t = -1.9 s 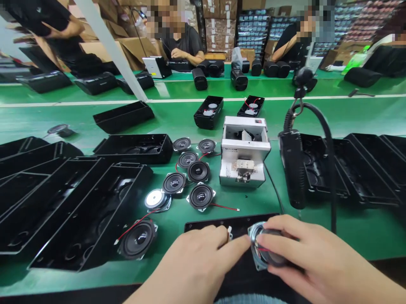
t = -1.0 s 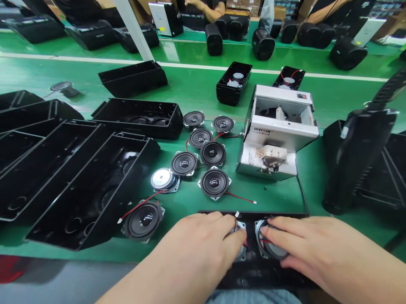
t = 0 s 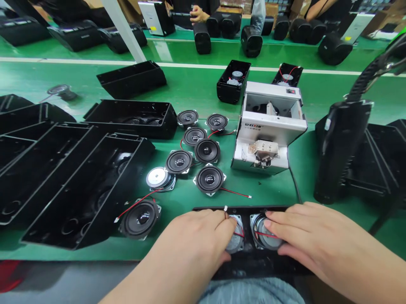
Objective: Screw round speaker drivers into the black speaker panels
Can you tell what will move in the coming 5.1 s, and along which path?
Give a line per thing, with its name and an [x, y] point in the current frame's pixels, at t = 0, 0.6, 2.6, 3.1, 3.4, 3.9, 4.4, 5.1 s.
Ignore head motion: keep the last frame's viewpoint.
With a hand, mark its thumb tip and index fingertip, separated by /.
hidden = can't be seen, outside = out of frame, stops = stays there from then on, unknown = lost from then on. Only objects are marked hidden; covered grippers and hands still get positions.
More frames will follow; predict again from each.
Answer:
round speaker driver with silver back: [266, 231] [268, 232] [257, 232] stops
round speaker driver with silver back: [230, 234] [231, 234] [216, 236] [216, 236] hidden hidden hidden hidden
black electric screwdriver: [339, 152] [339, 152] hidden hidden [383, 150] [333, 184] [321, 192] [351, 198]
left hand: [220, 251]/[233, 231] [214, 242]/[235, 228] [222, 234]/[237, 211] [217, 234]/[233, 218] [257, 255]/[255, 221] [254, 251]/[255, 226] [256, 247]/[256, 228] [259, 244]/[259, 222]

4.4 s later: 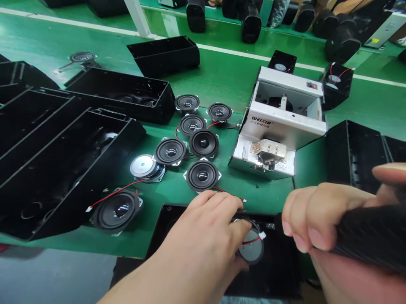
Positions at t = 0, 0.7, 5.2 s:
left hand: [244, 260]/[247, 240] [248, 258]/[252, 233] [250, 262]/[249, 237]

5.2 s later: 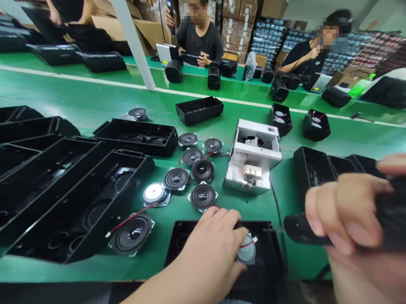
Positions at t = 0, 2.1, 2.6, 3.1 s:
black electric screwdriver: [362, 221] [307, 111] [329, 113] [367, 115]
left hand: [247, 267]/[244, 245] [262, 258]/[251, 261] [243, 125]/[244, 132] [247, 186]/[240, 190]
right hand: outside/[377, 176] [374, 92]/[269, 113] [402, 97]/[284, 111] outside/[312, 102]

